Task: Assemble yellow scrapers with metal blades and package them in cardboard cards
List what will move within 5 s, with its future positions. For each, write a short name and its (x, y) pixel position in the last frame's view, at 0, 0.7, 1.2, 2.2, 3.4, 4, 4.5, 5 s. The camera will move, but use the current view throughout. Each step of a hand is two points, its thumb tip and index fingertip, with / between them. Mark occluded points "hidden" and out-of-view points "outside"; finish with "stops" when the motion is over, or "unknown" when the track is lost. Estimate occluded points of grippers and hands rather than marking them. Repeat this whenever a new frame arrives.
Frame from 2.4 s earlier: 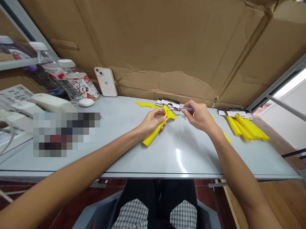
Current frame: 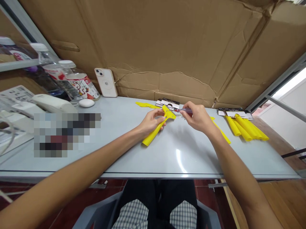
yellow scraper with blade: (157, 127) (158, 127) (157, 127) (158, 127) (158, 119) (163, 115) (173, 122) (174, 115)
small screwdriver: (183, 110) (184, 110) (183, 111) (184, 112) (195, 115) (195, 117) hidden hidden
left hand: (168, 117)/(166, 114) (169, 118)/(167, 114) (169, 118)/(166, 115) (170, 119)/(167, 116) (166, 111)/(161, 104) (166, 109)/(158, 101) (174, 126)/(169, 127) (171, 122)/(166, 113)
right hand: (181, 111)/(183, 112) (182, 109)/(185, 112) (181, 111)/(183, 112) (180, 112)/(182, 114) (196, 119)/(194, 117) (194, 119)/(196, 117) (169, 125)/(166, 115) (170, 122)/(169, 119)

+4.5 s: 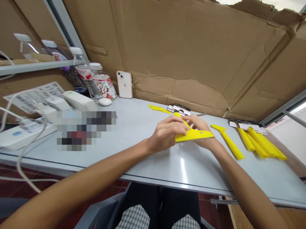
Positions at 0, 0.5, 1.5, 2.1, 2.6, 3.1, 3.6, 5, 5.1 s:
yellow scraper with blade: (187, 129) (190, 123) (190, 127) (193, 124) (197, 116) (200, 114) (201, 114) (209, 112) (207, 113)
black and white cardboard card: (179, 109) (179, 109) hidden (175, 108) (176, 118) (177, 119) (180, 132) (182, 115) (183, 117)
left hand: (190, 134)/(184, 134) (187, 129)/(184, 120) unknown
right hand: (182, 132)/(180, 121) (183, 128)/(183, 126) (186, 125)/(190, 125) (189, 122)/(193, 122) (195, 115)/(199, 116) (197, 113)/(202, 114) (198, 111)/(203, 113) (205, 108)/(209, 113) (204, 108)/(208, 113)

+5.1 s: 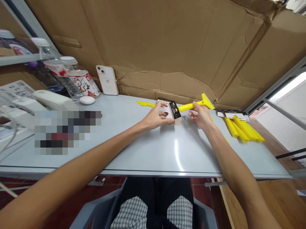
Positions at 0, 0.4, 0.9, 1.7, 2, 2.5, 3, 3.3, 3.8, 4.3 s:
yellow scraper with blade: (195, 105) (194, 105) (192, 104) (187, 106) (185, 108) (182, 110) (181, 109) (181, 109) (162, 126) (164, 124)
black and white cardboard card: (171, 111) (170, 112) (172, 111) (173, 118) (174, 121) (174, 120) (173, 117) (172, 117) (170, 112) (164, 105)
left hand: (174, 121)/(166, 108) (171, 112)/(168, 107) (165, 101)/(174, 109) (175, 120)/(173, 113) (176, 123)/(174, 114) (176, 121)/(173, 114) (175, 118)/(172, 111) (175, 119)/(172, 112) (173, 115)/(168, 107) (167, 106)/(159, 102)
right hand: (192, 101)/(196, 105) (191, 100)/(195, 105) (185, 102)/(190, 105) (181, 108)/(186, 107) (180, 110)/(184, 109) (180, 110)/(183, 110) (193, 99)/(195, 102) (194, 102)/(196, 102) (178, 110)/(178, 112) (165, 126)/(166, 114)

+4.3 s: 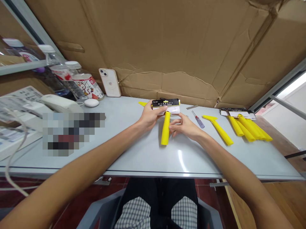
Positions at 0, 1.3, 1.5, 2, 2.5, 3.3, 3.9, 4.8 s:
yellow scraper with blade: (166, 124) (177, 142) (177, 139) (176, 140) (176, 140) (176, 140) (174, 132) (249, 124)
black and white cardboard card: (166, 106) (173, 123) (176, 122) (174, 122) (174, 122) (174, 122) (168, 122) (241, 108)
left hand: (169, 107)/(161, 102) (174, 127)/(176, 120) (174, 123)/(174, 121) (162, 132)/(161, 122) (162, 134)/(161, 123) (160, 137)/(159, 124) stops
right hand: (167, 127)/(168, 114) (180, 125)/(181, 127) (182, 126)/(182, 126) (183, 133)/(188, 123) (183, 133)/(187, 124) (183, 137)/(187, 127) (174, 135)/(170, 132) (244, 114)/(244, 110)

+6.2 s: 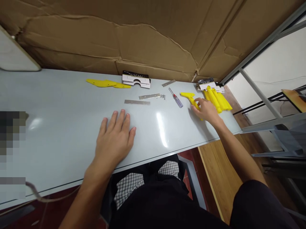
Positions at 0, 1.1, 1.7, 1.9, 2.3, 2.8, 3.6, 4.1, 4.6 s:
yellow scraper handle without blade: (194, 104) (158, 129) stops
thin metal blade: (137, 102) (137, 102) (137, 102) (137, 102) (137, 102) (137, 102) (137, 102) (140, 104) (142, 97)
left hand: (134, 128)/(131, 111) (134, 129)/(132, 117) (134, 96)/(134, 90) (130, 88)/(130, 84) (138, 92)/(139, 89) (147, 106)/(146, 101) (145, 110)/(144, 107) (130, 101)/(130, 101) (138, 98)/(131, 94)
right hand: (194, 105)/(195, 101) (167, 126)/(167, 123) (168, 105)/(167, 106) (169, 87)/(166, 88) (159, 102)/(159, 103) (161, 110)/(159, 107) (168, 92)/(164, 89) (176, 86)/(173, 86) (169, 89)/(166, 90)

